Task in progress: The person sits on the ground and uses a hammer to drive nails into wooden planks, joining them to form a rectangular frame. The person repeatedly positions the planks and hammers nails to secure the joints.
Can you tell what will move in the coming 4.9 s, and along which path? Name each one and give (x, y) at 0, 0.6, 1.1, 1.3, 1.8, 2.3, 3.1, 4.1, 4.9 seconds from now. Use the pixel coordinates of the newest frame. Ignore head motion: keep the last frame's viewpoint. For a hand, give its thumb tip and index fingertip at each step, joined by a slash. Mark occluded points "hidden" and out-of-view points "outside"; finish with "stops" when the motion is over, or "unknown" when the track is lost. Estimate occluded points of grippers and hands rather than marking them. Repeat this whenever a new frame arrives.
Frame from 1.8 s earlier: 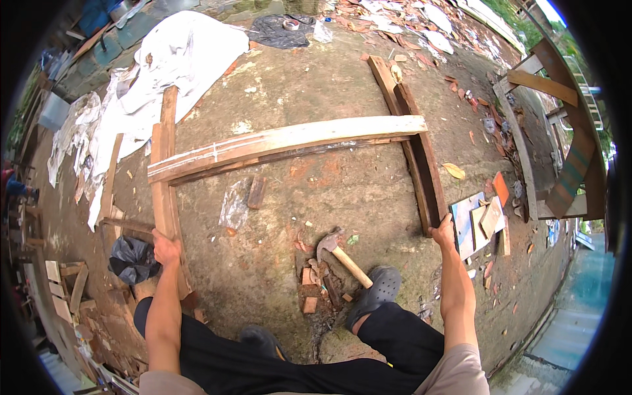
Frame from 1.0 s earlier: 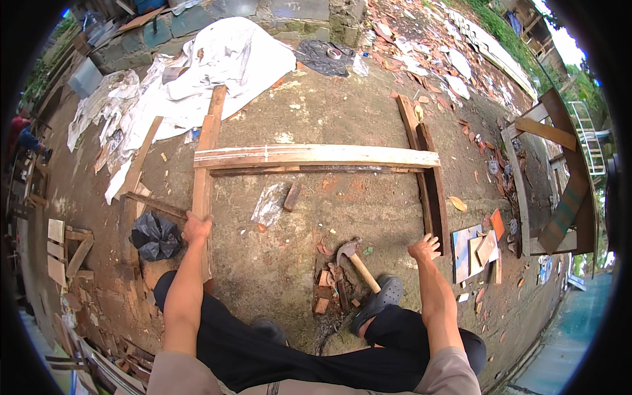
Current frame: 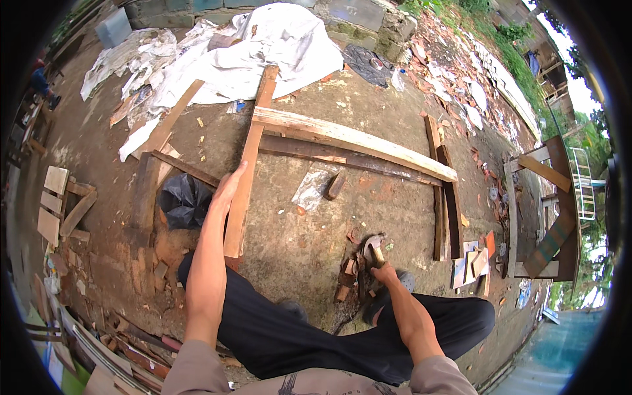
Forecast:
H-shaped wooden frame with pale crossbar: (363, 141) (369, 150) (367, 152) (367, 152) (361, 154) (375, 151) (365, 148) (373, 148) (373, 148)
claw hammer with wooden handle: (378, 259) (380, 258) (380, 258) (380, 258) (380, 258) (380, 258) (377, 261) (463, 344) (528, 300)
left hand: (243, 161)/(247, 175) (254, 185)/(232, 180) (237, 196)/(220, 190) (237, 195)/(219, 189) (239, 201)/(222, 195) (246, 198)/(230, 193) (247, 199)/(229, 197) (392, 387)/(356, 386) outside
right hand: (370, 270)/(384, 265) (425, 226)/(435, 223) (436, 242)/(450, 233) (437, 242)/(449, 233) (438, 244)/(450, 233) (432, 222)/(442, 210) (365, 263)/(374, 262) (437, 358)/(444, 350) (474, 297)/(478, 301)

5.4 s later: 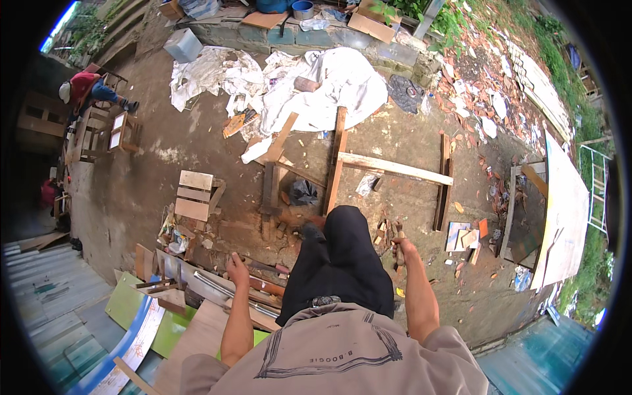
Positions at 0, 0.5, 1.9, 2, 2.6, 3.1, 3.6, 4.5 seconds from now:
claw hammer with wooden handle: (399, 244) (364, 216) (282, 156) (267, 153) (211, 155) (231, 207) (222, 223) (229, 228)
left hand: (233, 252)/(243, 262) (228, 223)/(233, 226) (292, 61)/(284, 65) (292, 66)/(283, 68) (298, 92)/(293, 92) (290, 110)/(287, 112) (242, 130)/(243, 128) (248, 161)/(245, 159)
right hand: (393, 239)/(393, 242) (359, 211)/(362, 215) (282, 150)/(278, 151) (271, 149)/(266, 149) (223, 157)/(218, 156) (237, 201)/(234, 201) (225, 216)/(224, 215) (230, 221)/(225, 221)

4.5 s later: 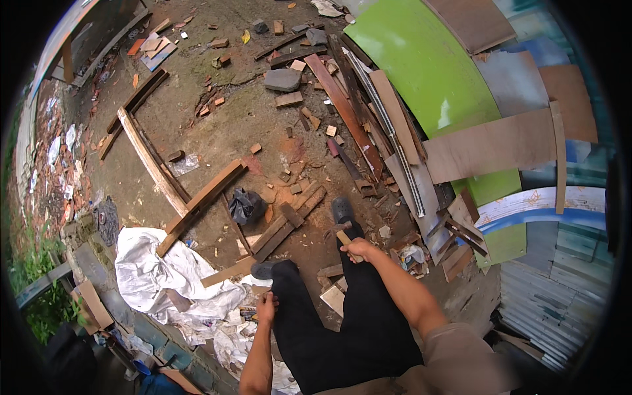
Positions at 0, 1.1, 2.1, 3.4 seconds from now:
claw hammer with wooden handle: (347, 242) (337, 187) (330, 186) (326, 198)
left hand: (270, 292)/(273, 296) (283, 237)/(274, 237) (305, 243)/(296, 241) (327, 221)/(318, 214)
right hand: (340, 248)/(345, 252) (343, 193)/(344, 188) (336, 188)/(338, 186) (371, 187)/(372, 179)

